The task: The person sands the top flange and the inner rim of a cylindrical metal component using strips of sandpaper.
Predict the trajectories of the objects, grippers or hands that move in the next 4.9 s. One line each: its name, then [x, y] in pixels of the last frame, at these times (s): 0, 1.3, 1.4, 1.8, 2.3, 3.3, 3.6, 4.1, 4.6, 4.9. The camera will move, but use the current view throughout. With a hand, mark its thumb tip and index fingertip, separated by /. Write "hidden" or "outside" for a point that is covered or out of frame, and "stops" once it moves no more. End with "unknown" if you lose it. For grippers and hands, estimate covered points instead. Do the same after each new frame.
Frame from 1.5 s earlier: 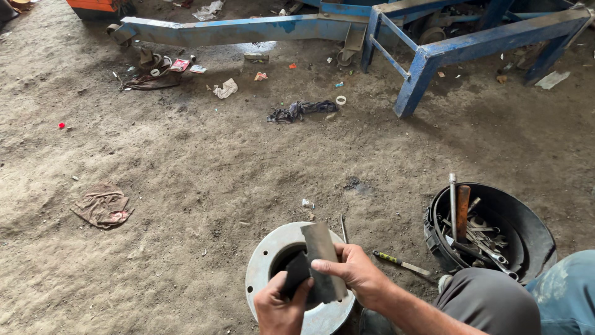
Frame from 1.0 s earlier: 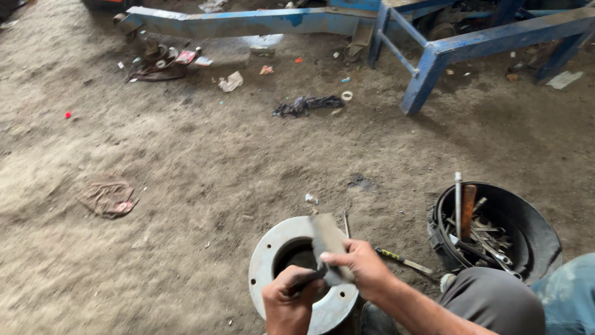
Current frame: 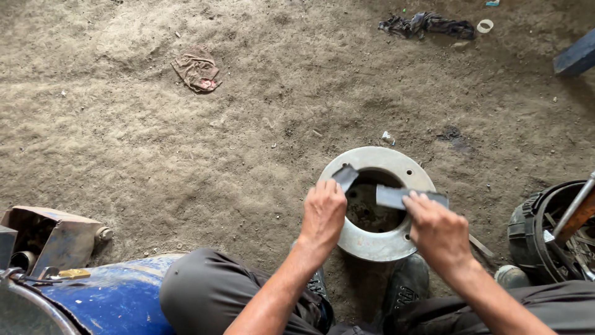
short dark sandpaper strip: [338, 181] [340, 164] [337, 170] [355, 155] [358, 159] [386, 166] [379, 165] [397, 170] [344, 159] [343, 160]
long gray sandpaper strip: [412, 199] [417, 188] [419, 198] [399, 169] [414, 199] [421, 201] [418, 200] [415, 195] [380, 168] [397, 161]
left hand: [332, 201]/[335, 200] [339, 180]/[342, 177] [339, 186]/[342, 183] [352, 168]/[360, 157] [355, 169]/[362, 165] [378, 175]/[389, 172] [368, 172]/[376, 169] [382, 175]/[390, 170] [337, 168]/[344, 160] [335, 170]/[343, 158]
right hand: [414, 213]/[406, 198] [412, 201]/[408, 184] [415, 211]/[411, 194] [400, 180]/[388, 166] [413, 214]/[404, 195] [413, 213]/[413, 199] [412, 208]/[407, 194] [404, 209]/[397, 191] [383, 183]/[363, 170] [398, 171]/[384, 157]

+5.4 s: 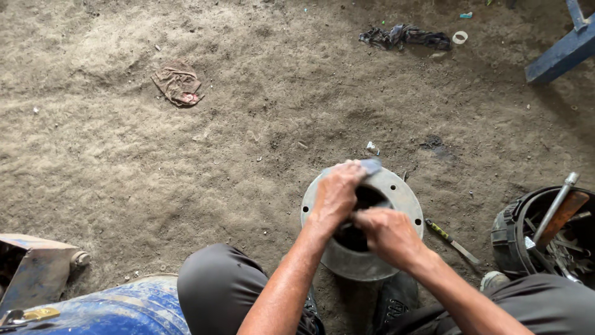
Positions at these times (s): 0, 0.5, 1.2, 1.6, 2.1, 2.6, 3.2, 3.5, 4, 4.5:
short dark sandpaper strip: [358, 169] [324, 170] [327, 188] [318, 181] [319, 180] [313, 179] [326, 215] [314, 186] [323, 212] [323, 205]
long gray sandpaper strip: [370, 211] [371, 197] [382, 175] [395, 189] [389, 185] [364, 168] [406, 193] [404, 185] [391, 183] [402, 205]
left hand: [349, 184]/[367, 170] [329, 176]/[332, 170] [335, 201]/[333, 183] [326, 190]/[327, 176] [328, 190]/[330, 177] [321, 190]/[325, 179] [326, 229]/[332, 212] [315, 196]/[318, 179] [324, 225]/[326, 206] [320, 220]/[322, 204]
right hand: [369, 224]/[362, 223] [386, 204]/[374, 193] [376, 185]/[369, 168] [394, 207]/[376, 182] [387, 201]/[372, 177] [363, 180]/[349, 163] [403, 207]/[388, 184] [401, 198]/[386, 177] [388, 199]/[374, 176] [403, 220]/[386, 198]

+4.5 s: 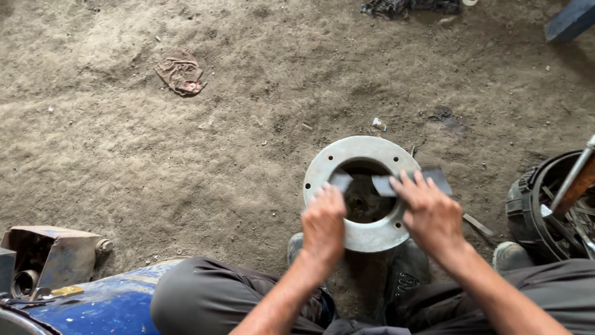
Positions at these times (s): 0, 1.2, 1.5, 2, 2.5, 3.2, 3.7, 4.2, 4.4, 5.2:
short dark sandpaper strip: [331, 189] [314, 184] [339, 204] [337, 200] [327, 181] [327, 181] [323, 166] [324, 160] [363, 147] [332, 166]
long gray sandpaper strip: [411, 183] [412, 206] [410, 170] [416, 172] [401, 173] [394, 151] [406, 176] [409, 178] [414, 182] [398, 158]
left hand: [328, 204]/[330, 188] [310, 196]/[316, 192] [334, 212]/[336, 203] [336, 214]/[340, 204] [325, 195]/[330, 193] [331, 191]/[333, 175] [326, 178]/[329, 160] [326, 174]/[328, 162] [359, 158]/[369, 147] [335, 177]/[336, 169]
right hand: [413, 198]/[394, 178] [416, 220]/[396, 196] [408, 182]/[393, 164] [410, 185]/[399, 166] [402, 182]/[391, 172] [401, 162]/[386, 148] [414, 190]/[397, 170] [415, 193]/[399, 170] [415, 198]/[402, 180] [402, 166]/[392, 154]

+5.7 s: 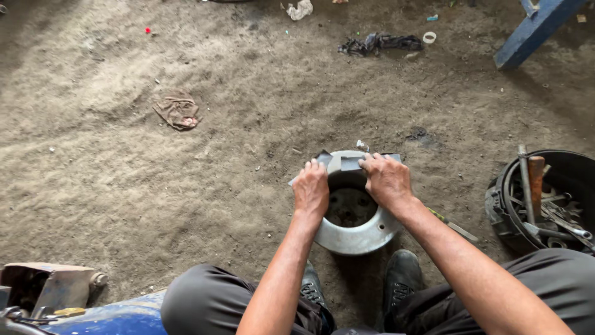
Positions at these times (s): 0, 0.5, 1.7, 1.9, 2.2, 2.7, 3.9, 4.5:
short dark sandpaper strip: [313, 167] [318, 178] [310, 188] [313, 175] [381, 164] [320, 167] [308, 175] [347, 251]
long gray sandpaper strip: [370, 162] [392, 193] [381, 170] [392, 187] [395, 186] [370, 163] [376, 168] [387, 196]
left hand: [319, 176]/[321, 173] [323, 183]/[327, 180] [317, 195]/[318, 187] [317, 178]/[321, 174] [368, 170]/[380, 170] [316, 175]/[323, 171] [306, 183]/[309, 182] [352, 260]/[358, 247]
right hand: [368, 169]/[363, 164] [393, 205]/[382, 190] [382, 179]/[374, 170] [394, 198]/[385, 185] [387, 194]/[383, 184] [373, 166]/[367, 161] [377, 168]/[373, 167] [386, 203]/[382, 192]

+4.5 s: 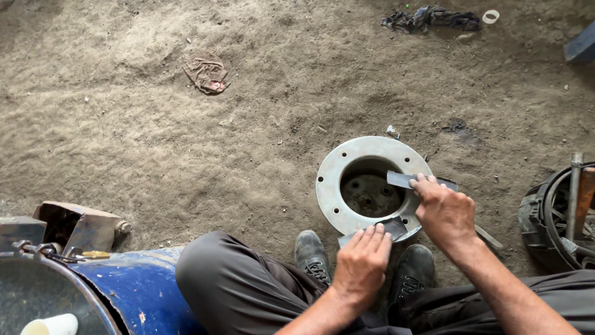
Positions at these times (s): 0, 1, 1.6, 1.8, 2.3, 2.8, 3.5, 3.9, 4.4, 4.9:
short dark sandpaper strip: [374, 233] [327, 200] [330, 197] [331, 197] [332, 198] [333, 198] [334, 197] [371, 220] [379, 225] [349, 221]
long gray sandpaper strip: [421, 183] [421, 188] [398, 223] [434, 198] [435, 207] [434, 209] [415, 222] [433, 190] [424, 190] [422, 189]
left hand: [377, 243]/[386, 230] [334, 204]/[339, 197] [335, 205]/[338, 191] [335, 206]/[337, 190] [336, 208]/[339, 190] [337, 208]/[340, 189] [337, 205]/[341, 190] [377, 230]/[383, 216] [385, 240]/[392, 224] [346, 229]/[356, 215]
right hand: [419, 191]/[416, 179] [416, 200]/[410, 186] [400, 229]/[388, 221] [427, 202]/[419, 198] [429, 215]/[418, 209] [430, 219]/[415, 212] [421, 227]/[405, 221] [433, 194]/[422, 188] [417, 200]/[416, 189] [421, 201]/[411, 189]

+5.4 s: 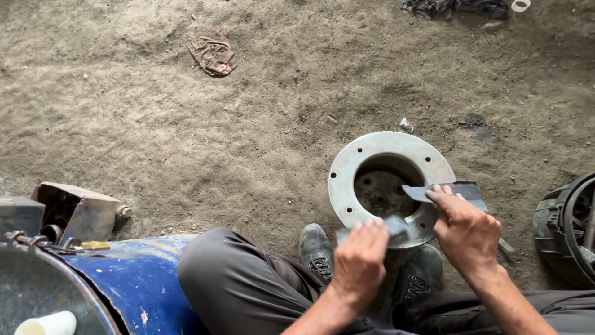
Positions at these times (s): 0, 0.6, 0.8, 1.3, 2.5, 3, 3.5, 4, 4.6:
short dark sandpaper strip: [373, 230] [341, 199] [335, 171] [347, 148] [371, 148] [344, 160] [347, 160] [347, 162] [363, 160]
long gray sandpaper strip: [443, 195] [441, 210] [438, 213] [449, 193] [444, 174] [440, 186] [438, 176] [432, 167] [443, 159]
left hand: [376, 230]/[381, 222] [339, 207]/[346, 193] [336, 180]/[344, 172] [351, 160]/[354, 151] [372, 154]/[380, 148] [346, 165]/[353, 159] [346, 169]/[354, 164] [348, 165]/[356, 161] [361, 167]/[368, 168]
right hand: [444, 206]/[432, 189] [435, 222]/[425, 207] [431, 226]/[420, 209] [435, 203]/[429, 186] [433, 182]/[428, 169] [430, 189]/[427, 182] [427, 180]/[421, 171] [433, 169]/[425, 171] [434, 160]/[430, 163]

